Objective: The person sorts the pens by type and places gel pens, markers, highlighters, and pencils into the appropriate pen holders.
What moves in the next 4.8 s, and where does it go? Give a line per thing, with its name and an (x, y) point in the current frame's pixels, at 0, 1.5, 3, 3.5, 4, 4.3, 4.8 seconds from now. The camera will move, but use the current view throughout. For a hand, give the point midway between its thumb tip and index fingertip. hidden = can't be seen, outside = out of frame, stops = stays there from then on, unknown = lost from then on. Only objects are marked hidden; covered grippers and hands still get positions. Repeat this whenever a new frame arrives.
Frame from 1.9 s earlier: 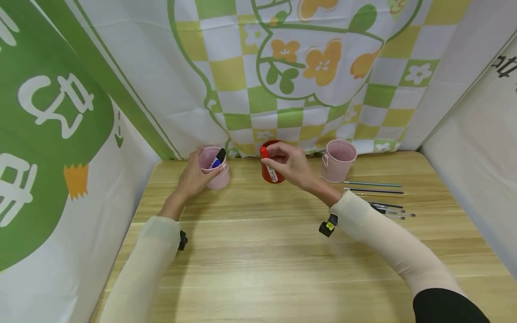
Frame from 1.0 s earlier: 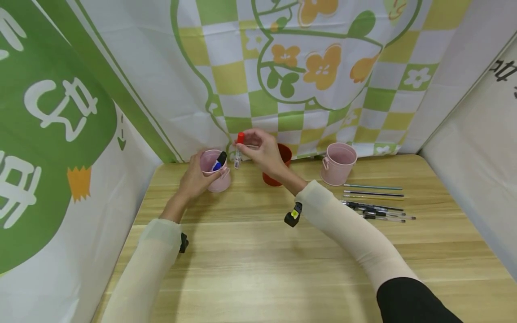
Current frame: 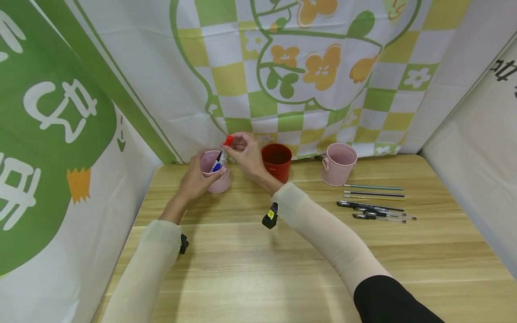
left hand: (211, 161) (212, 161) (230, 152) (245, 150) (261, 154) (268, 156) (269, 159)
right hand: (220, 144) (226, 158) (283, 170) (303, 175) (320, 181) (332, 189) (345, 204)

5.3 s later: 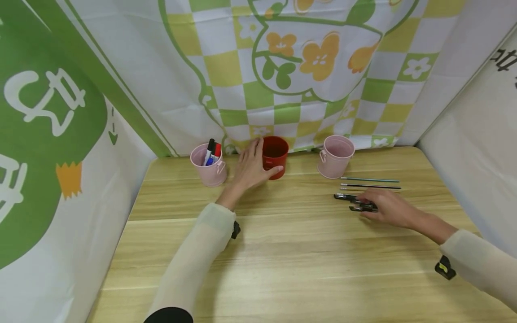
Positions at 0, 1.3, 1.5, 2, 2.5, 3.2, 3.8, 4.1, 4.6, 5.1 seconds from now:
black gel pen: (368, 210) (369, 211) (369, 211) (369, 212) (370, 210) (361, 197) (352, 181) (344, 169) (331, 154) (319, 141)
right hand: (349, 205) (349, 210) (349, 211) (349, 211) (348, 208) (341, 197) (332, 179) (325, 167) (317, 150) (306, 131)

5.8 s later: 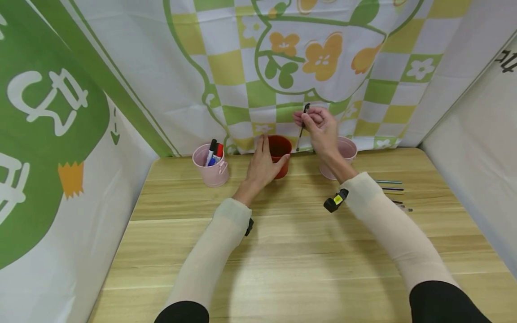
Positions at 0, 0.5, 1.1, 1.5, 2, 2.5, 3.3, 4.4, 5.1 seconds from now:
black gel pen: (302, 127) (293, 132) (283, 155) stops
right hand: (296, 116) (289, 118) (288, 128) (289, 132) (292, 136) (299, 144) (312, 164) (340, 185) (352, 199)

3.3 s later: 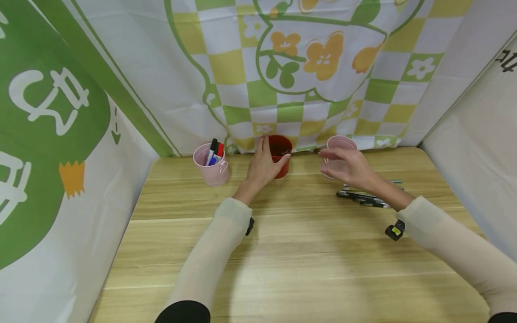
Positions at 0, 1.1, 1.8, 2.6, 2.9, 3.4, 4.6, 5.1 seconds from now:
right hand: (313, 163) (341, 185) (352, 199) (359, 204) (360, 205) (360, 208) (362, 209) (362, 205)

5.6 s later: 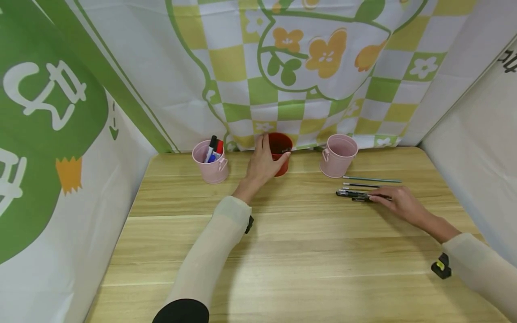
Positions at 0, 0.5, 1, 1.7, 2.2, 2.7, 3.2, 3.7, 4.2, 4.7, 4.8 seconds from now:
black gel pen: (385, 197) (380, 188) (372, 176) (361, 153) (345, 143) (330, 137) (318, 130) (306, 124) (297, 127) (294, 139) (285, 149)
right hand: (361, 196) (356, 186) (347, 175) (340, 152) (327, 137) (316, 127) (307, 117) (299, 111) (293, 111) (292, 123) (290, 128)

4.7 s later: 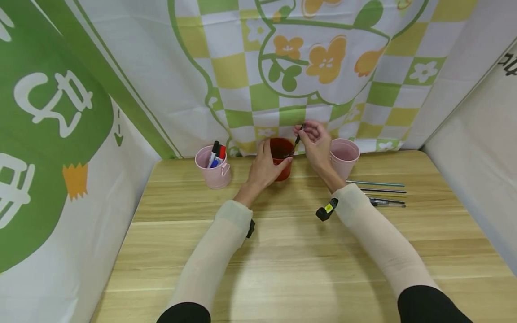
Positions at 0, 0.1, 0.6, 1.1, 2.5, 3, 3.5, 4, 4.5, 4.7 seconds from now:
black gel pen: (295, 144) (286, 154) stops
right hand: (293, 128) (291, 132) (295, 137) (297, 140) (314, 162) (326, 174) (335, 181) (343, 187) (349, 196) (350, 200)

